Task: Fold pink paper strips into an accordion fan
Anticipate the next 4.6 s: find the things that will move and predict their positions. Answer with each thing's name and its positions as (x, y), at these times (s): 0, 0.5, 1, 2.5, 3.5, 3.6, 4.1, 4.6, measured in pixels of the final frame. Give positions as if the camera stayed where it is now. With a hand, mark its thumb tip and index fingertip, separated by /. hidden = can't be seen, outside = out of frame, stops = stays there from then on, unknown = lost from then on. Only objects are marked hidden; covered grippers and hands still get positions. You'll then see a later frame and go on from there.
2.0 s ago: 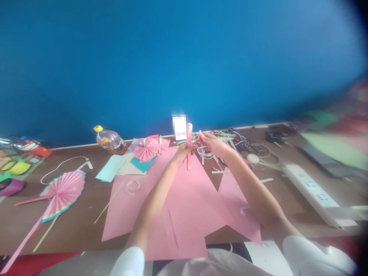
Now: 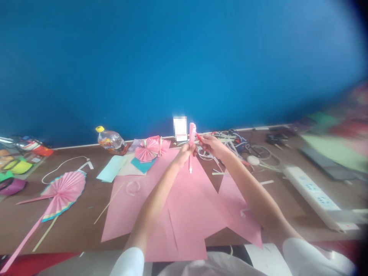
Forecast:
pleated pink paper: (192, 143) (187, 141) (182, 139) (179, 141) (189, 146) (192, 146) (198, 153) (200, 158)
thin white ribbon: (196, 139) (194, 137) (191, 139) (193, 140) (197, 137) (198, 138) (200, 147) (202, 150)
left hand: (196, 144)/(197, 150) (193, 142)/(192, 145) (191, 140)/(189, 144) (187, 141)/(184, 144) (192, 147)/(191, 145) (194, 147)/(192, 145) (203, 154)/(203, 153) (205, 151)/(205, 155)

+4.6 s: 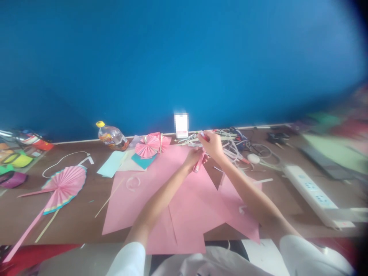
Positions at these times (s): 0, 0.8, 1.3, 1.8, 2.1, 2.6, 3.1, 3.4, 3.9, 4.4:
pleated pink paper: (201, 156) (203, 159) (202, 150) (202, 141) (199, 139) (190, 136) (203, 162) (195, 154) (189, 136) (208, 160)
thin white ribbon: (202, 147) (205, 153) (200, 146) (200, 143) (197, 142) (197, 134) (203, 150) (198, 149) (197, 137) (201, 149)
left hand: (205, 149)/(205, 153) (210, 157)/(209, 163) (202, 151)/(204, 152) (200, 148)/(197, 143) (199, 143)/(198, 142) (191, 137)/(190, 134) (199, 163)/(201, 161) (197, 153)/(199, 153) (191, 137)/(190, 134) (200, 160)/(203, 159)
right hand: (200, 135)/(201, 141) (202, 135)/(202, 139) (203, 141)/(207, 146) (201, 144)/(208, 147) (200, 143)/(209, 145) (202, 134)/(204, 140) (209, 150)/(206, 148) (205, 150)/(202, 152) (206, 138)/(205, 141) (203, 148)/(202, 148)

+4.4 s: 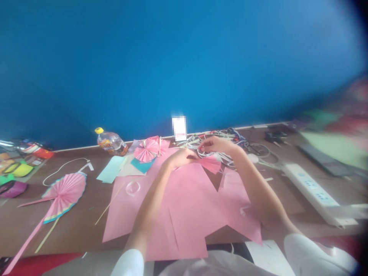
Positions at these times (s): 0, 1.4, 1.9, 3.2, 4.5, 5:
pleated pink paper: (206, 162) (187, 145) (189, 146) (186, 148) (189, 153) (187, 153)
thin white ribbon: (199, 151) (194, 143) (193, 141) (192, 143) (189, 150) (189, 150)
left hand: (198, 162)/(201, 161) (188, 143)/(185, 142) (191, 143)/(193, 145) (186, 142)/(186, 145) unknown
right hand: (201, 150)/(200, 150) (197, 145)/(200, 149) (194, 140)/(198, 146) (195, 140)/(197, 144) (192, 151)/(193, 150) (202, 146)/(201, 147)

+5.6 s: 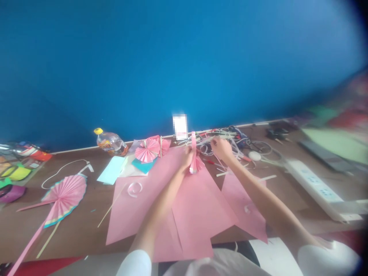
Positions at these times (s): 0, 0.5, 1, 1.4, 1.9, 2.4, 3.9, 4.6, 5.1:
scissors: hidden hidden hidden (215, 133) (220, 135) (237, 125) (212, 161) stops
left hand: (196, 147)/(195, 150) (196, 147)/(194, 150) (194, 146)/(195, 149) (193, 147)/(194, 149) (192, 146)/(193, 149) (195, 146)/(193, 149) (202, 152)/(200, 154) stops
right hand: (214, 142)/(212, 145) (216, 146)/(209, 147) (207, 148)/(206, 143) (219, 141)/(213, 134) (218, 140)/(218, 131) (233, 124)/(236, 119) (219, 163)/(213, 159) (218, 165)/(214, 162) (217, 166)/(213, 165)

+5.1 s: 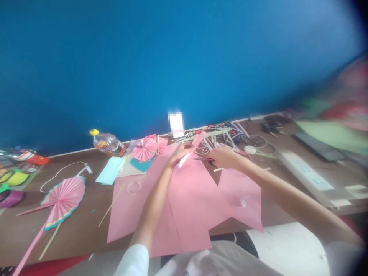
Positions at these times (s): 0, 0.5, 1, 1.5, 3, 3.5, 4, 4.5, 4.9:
pleated pink paper: (192, 150) (191, 149) (191, 150) (189, 149) (186, 149) stops
scissors: (208, 159) (219, 157) (202, 164) (202, 164) (199, 168) (200, 167) (200, 168) (199, 169) (197, 165)
left hand: (196, 148)/(195, 150) (195, 146)/(194, 148) (195, 146)/(196, 149) (194, 146)/(194, 148) (191, 146)/(191, 148) stops
right hand: (214, 161)/(210, 161) (218, 164)/(216, 161) (204, 160)/(200, 165) (203, 159)/(200, 163) (200, 164)/(198, 169) (200, 165)/(197, 171) (200, 167)/(197, 171) (201, 166)/(197, 172) (198, 162)/(195, 167)

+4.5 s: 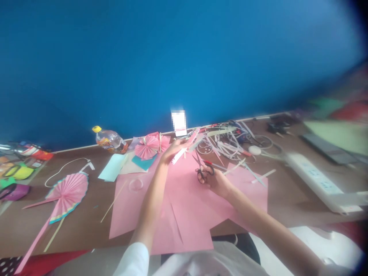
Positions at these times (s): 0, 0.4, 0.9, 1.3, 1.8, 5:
pleated pink paper: (186, 147) (188, 149) (184, 148) (184, 146) (187, 147) (195, 150)
scissors: (202, 169) (200, 164) (201, 167) (200, 167) (205, 165) (210, 162)
right hand: (204, 166)/(200, 171) (201, 161)/(198, 166) (199, 164)/(198, 167) (199, 165)/(196, 169) (203, 162)/(200, 164) (211, 158)/(208, 160)

